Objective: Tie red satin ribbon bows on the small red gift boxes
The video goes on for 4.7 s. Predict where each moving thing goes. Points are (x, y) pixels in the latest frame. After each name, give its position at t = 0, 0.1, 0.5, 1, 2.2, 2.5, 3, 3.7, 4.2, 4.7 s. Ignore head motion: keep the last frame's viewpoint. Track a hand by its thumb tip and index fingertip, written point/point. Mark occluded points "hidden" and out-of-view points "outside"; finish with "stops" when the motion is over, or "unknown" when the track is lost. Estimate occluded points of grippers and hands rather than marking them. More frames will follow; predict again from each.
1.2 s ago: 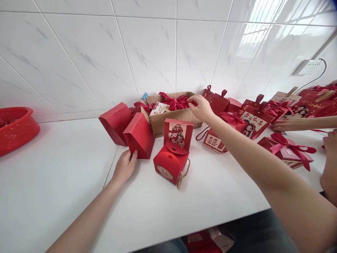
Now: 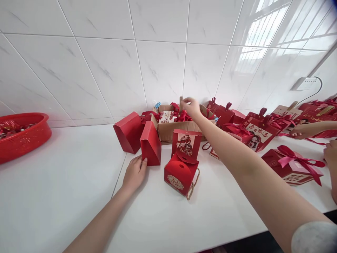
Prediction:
plain red gable-top gift box: (151, 144) (150, 143) (159, 136) stops
tan loop strap with gold stud: (181, 105) (198, 90) (216, 100) (192, 122) (206, 114) (196, 128) (193, 130) (194, 130) (196, 131) (198, 132)
left hand: (147, 158)/(150, 159) (145, 158)/(146, 154) (162, 149)/(164, 143) (179, 132)/(180, 126) (185, 136)/(186, 132) (187, 134)/(187, 131) (186, 133)/(188, 132) (190, 130)/(188, 131) stops
right hand: (182, 102)/(181, 104) (199, 91)/(195, 91) (219, 107)/(219, 108) (191, 130)/(191, 126) (207, 126)/(207, 121) (200, 127)/(199, 129) (194, 129)/(193, 130) (193, 130)/(192, 131) (204, 138)/(200, 132) (205, 128)/(197, 129)

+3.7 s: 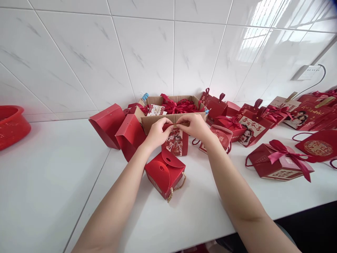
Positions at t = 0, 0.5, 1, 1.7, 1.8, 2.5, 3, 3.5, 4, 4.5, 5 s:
red gift box with wedding couple picture: (175, 141) (175, 142) (176, 142) (176, 142) (176, 142) (176, 142) (176, 146) (196, 142) (201, 159) (202, 158) (197, 156)
tan loop strap with gold stud: (179, 126) (182, 127) (183, 128) (182, 126) (182, 126) (181, 126) (179, 138) (201, 151) (205, 174) (208, 181) (205, 180)
left hand: (174, 126)/(172, 126) (174, 126)/(172, 128) (174, 127)/(174, 128) (174, 127)/(176, 125) (174, 127)/(176, 125) (175, 127)/(176, 128) (174, 132)/(175, 134) (179, 129)/(182, 133) (183, 143)/(182, 143) (178, 147)/(181, 149) (175, 144)/(180, 151)
right hand: (177, 125)/(176, 127) (190, 135)/(187, 128) (191, 123)/(182, 125) (181, 129)/(179, 125) (181, 129)/(179, 124) (179, 128)/(177, 125) (179, 135)/(176, 132) (190, 129)/(185, 128) (199, 144)/(186, 150) (200, 152)/(197, 158) (197, 150)/(192, 157)

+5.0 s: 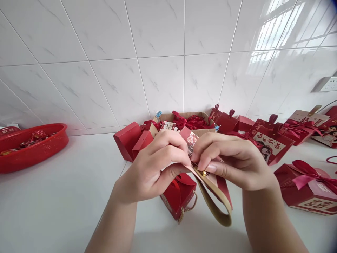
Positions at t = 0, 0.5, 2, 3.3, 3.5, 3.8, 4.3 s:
red gift box with wedding couple picture: (208, 174) (209, 171) (201, 182) (192, 164) (194, 159) (189, 152) (187, 158)
tan loop strap with gold stud: (214, 197) (213, 185) (212, 186) (205, 146) (202, 137) (193, 133) (192, 137)
left hand: (187, 162)/(191, 169) (187, 158)/(191, 161) (192, 165)/(191, 161) (188, 143)/(189, 134) (186, 137)/(193, 132) (183, 135)/(186, 132) (183, 141)/(185, 138)
right hand: (206, 169)/(202, 176) (202, 163)/(198, 165) (199, 160)/(193, 163) (191, 147)/(190, 142) (206, 128)/(192, 137) (188, 141)/(185, 137) (185, 139)/(185, 144)

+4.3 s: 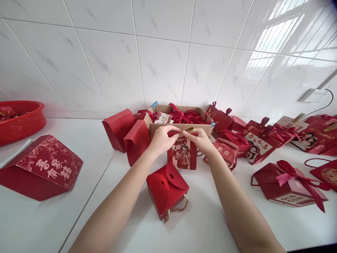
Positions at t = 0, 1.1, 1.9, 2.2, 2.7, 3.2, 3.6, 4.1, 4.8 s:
tan loop strap with gold stud: (190, 131) (189, 133) (188, 128) (184, 130) (185, 130) (185, 131) (185, 131) (188, 127) (182, 134)
right hand: (182, 132)/(182, 137) (187, 135)/(187, 135) (193, 128)/(190, 129) (188, 133)/(185, 133) (185, 135)/(187, 134) (184, 136)/(187, 135) (183, 135)/(187, 135) (188, 132)/(188, 130) (185, 136)/(184, 137)

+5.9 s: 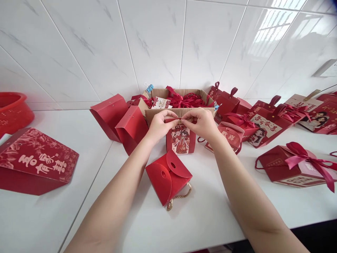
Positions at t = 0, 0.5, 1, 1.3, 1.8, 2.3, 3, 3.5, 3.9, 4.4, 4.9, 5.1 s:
tan loop strap with gold stud: (181, 120) (181, 121) (186, 122) (185, 122) (186, 122) (189, 119) (187, 119) (178, 115) (183, 119) (185, 117) stops
left hand: (182, 121)/(177, 117) (181, 121)/(178, 117) (182, 124)/(180, 117) (182, 124)/(180, 117) (181, 122)/(179, 116) (180, 125)/(179, 116) (182, 126)/(182, 119) (182, 129)/(183, 116) (183, 127)/(182, 116) stops
right hand: (184, 120)/(182, 123) (185, 121)/(184, 123) (185, 123)/(181, 126) (188, 123)/(182, 126) (188, 123)/(184, 125) (185, 123)/(185, 115) (184, 122)/(184, 118) (177, 120)/(181, 112) (181, 115)/(187, 113) (181, 115)/(189, 114) (181, 118)/(187, 111) (183, 129)/(185, 111)

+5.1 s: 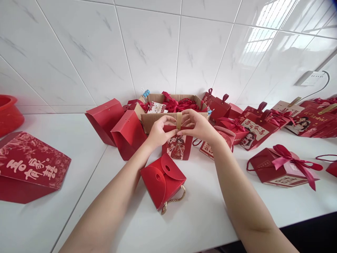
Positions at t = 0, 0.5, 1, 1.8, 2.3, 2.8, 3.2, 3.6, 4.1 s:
red gift box with wedding couple picture: (177, 144) (177, 144) (177, 144) (178, 145) (178, 144) (177, 144) (179, 145) (244, 179) (263, 152)
tan loop strap with gold stud: (179, 121) (179, 120) (179, 120) (181, 120) (181, 120) (182, 122) (181, 125) (254, 146) (283, 134)
left hand: (180, 131)/(175, 122) (181, 131)/(175, 122) (179, 131)/(175, 122) (181, 131)/(175, 122) (180, 132)/(176, 122) (151, 149)/(158, 150) (146, 162)/(165, 157) (136, 192)/(173, 161) (149, 199)/(171, 163)
right hand: (177, 133)/(180, 116) (179, 129)/(178, 120) (180, 128)/(178, 120) (180, 128)/(182, 119) (180, 128)/(181, 119) (178, 127)/(179, 116) (186, 149)/(187, 129) (249, 182)/(257, 167) (258, 157)/(291, 154)

